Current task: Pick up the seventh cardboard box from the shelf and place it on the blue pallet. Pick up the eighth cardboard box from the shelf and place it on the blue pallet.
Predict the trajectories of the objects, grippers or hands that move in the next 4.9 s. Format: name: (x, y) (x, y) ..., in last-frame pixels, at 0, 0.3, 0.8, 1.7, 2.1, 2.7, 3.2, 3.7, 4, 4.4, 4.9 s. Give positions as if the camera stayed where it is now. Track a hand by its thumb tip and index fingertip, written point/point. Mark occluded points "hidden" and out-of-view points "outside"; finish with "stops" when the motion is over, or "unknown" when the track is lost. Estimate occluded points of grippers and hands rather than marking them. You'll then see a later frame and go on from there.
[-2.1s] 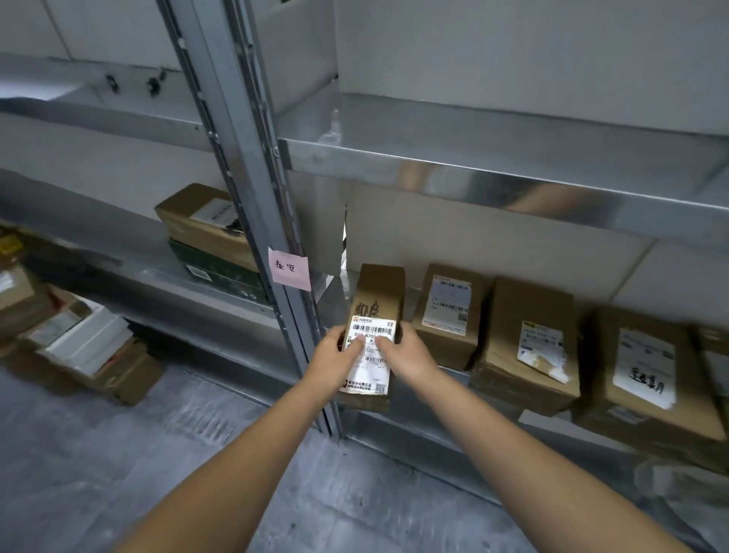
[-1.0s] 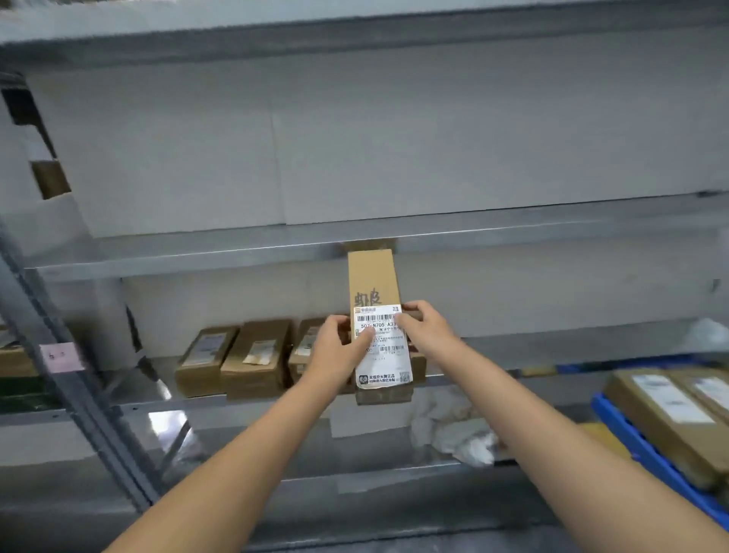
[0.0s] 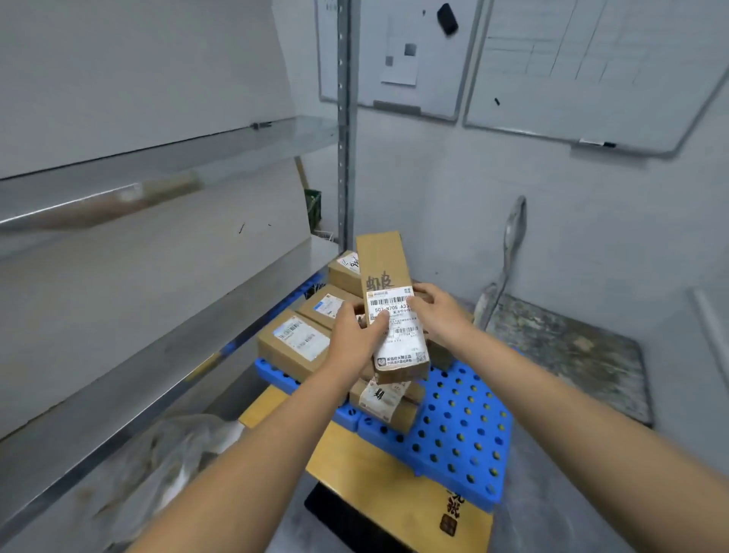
long narrow cardboard box: (392, 306) (383, 301) (325, 317) (312, 334) (292, 320) stops
left hand: (385, 309)/(369, 304) (377, 302)/(362, 296) (329, 314)/(313, 315) (307, 321)/(287, 326) (180, 412)/(126, 401) unknown
right hand: (409, 297)/(406, 287) (398, 290)/(394, 281) (339, 295)/(332, 290) (317, 282)/(309, 275) (185, 353)/(171, 340) unknown

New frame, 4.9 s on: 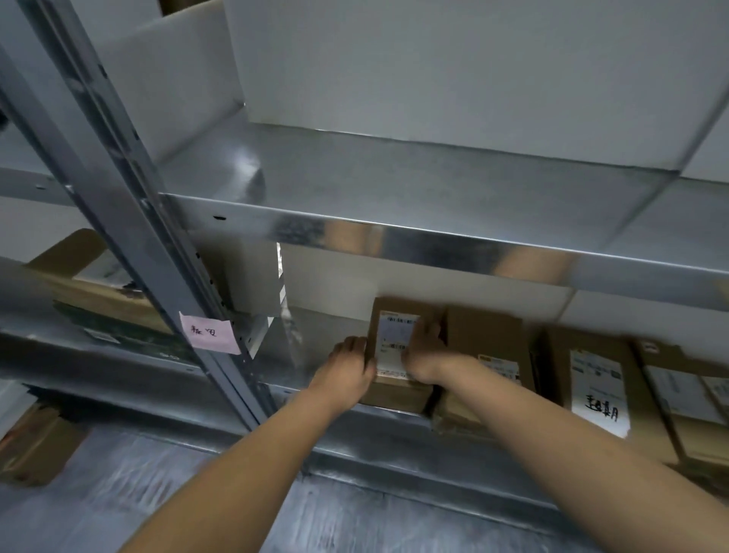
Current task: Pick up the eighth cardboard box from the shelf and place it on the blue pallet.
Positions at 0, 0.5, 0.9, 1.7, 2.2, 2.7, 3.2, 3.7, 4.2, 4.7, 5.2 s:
small cardboard box with bluish label: (399, 351) (389, 352) (373, 368) (509, 512) outside outside hidden hidden outside outside outside
left hand: (375, 357)/(371, 347) (367, 350)/(372, 343) (355, 383)/(356, 371) outside/(460, 528) outside outside unknown
right hand: (407, 349)/(426, 310) (392, 348)/(414, 325) (384, 373)/(380, 364) (594, 537)/(549, 473) outside unknown

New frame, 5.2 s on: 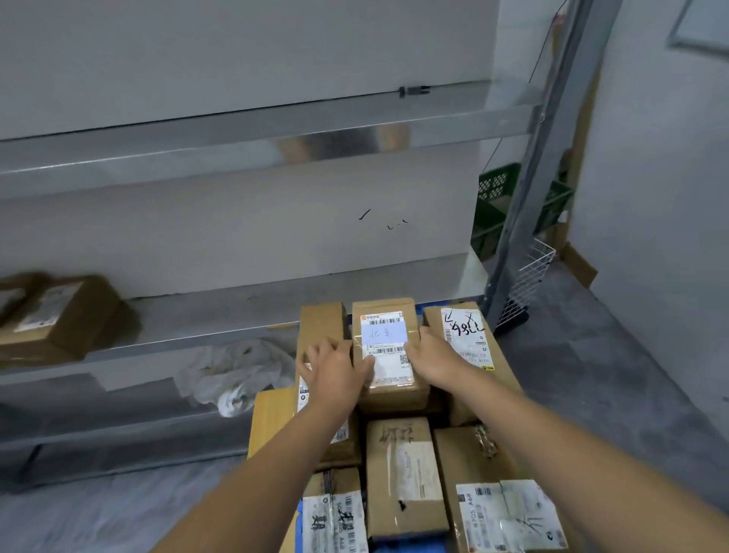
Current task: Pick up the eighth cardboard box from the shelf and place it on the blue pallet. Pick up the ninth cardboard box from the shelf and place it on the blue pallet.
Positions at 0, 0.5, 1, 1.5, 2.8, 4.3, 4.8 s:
left hand: (367, 351)/(351, 343) (355, 361)/(341, 333) (70, 375)/(56, 320) outside outside outside outside
right hand: (407, 341)/(414, 332) (384, 332)/(397, 297) (74, 354)/(114, 306) outside outside outside outside

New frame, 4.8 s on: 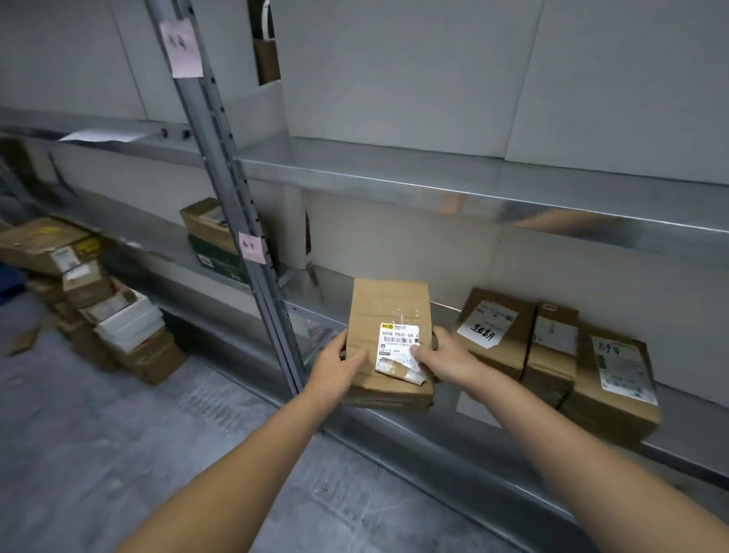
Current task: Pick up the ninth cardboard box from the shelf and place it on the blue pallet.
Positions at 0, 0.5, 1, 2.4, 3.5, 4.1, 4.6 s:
large cardboard box with torn label: (390, 342) (497, 398) (709, 538) hidden hidden hidden hidden
left hand: (366, 346)/(365, 327) (458, 400)/(458, 374) (644, 530)/(637, 464) unknown
right hand: (411, 347)/(422, 332) (536, 403)/(530, 371) outside unknown

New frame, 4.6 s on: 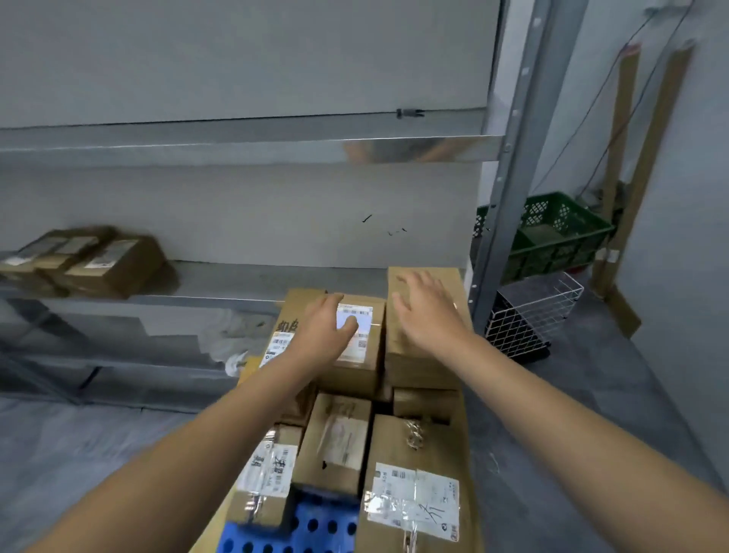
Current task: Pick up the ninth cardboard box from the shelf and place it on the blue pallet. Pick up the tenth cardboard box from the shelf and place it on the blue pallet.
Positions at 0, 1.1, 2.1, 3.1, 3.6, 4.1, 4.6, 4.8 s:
cardboard box with handwriting on white label: (32, 260) (32, 260) (32, 260) (40, 256) (37, 259) (12, 261) outside outside
left hand: (352, 315)/(341, 293) outside outside (1, 253)/(14, 246) (8, 255)/(19, 255) outside outside outside
right hand: (395, 290)/(398, 271) outside outside (31, 250)/(62, 237) (19, 252)/(52, 239) outside/(33, 250) outside outside

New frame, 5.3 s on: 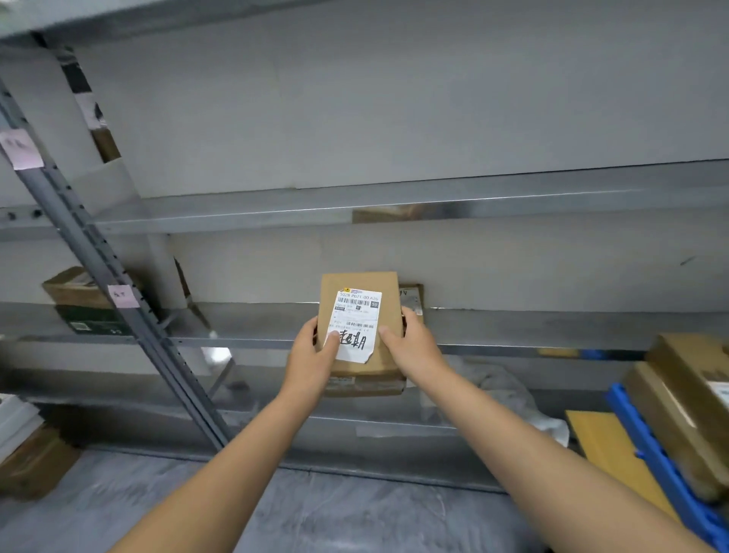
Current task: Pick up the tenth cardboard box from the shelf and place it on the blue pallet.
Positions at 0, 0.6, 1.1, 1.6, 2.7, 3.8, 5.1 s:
cardboard box with handwriting on white label: (361, 331) (607, 396) outside outside outside outside outside
left hand: (334, 333)/(332, 317) (562, 380)/(552, 361) outside outside outside outside outside
right hand: (383, 327)/(388, 313) (651, 397)/(657, 377) outside outside outside outside outside

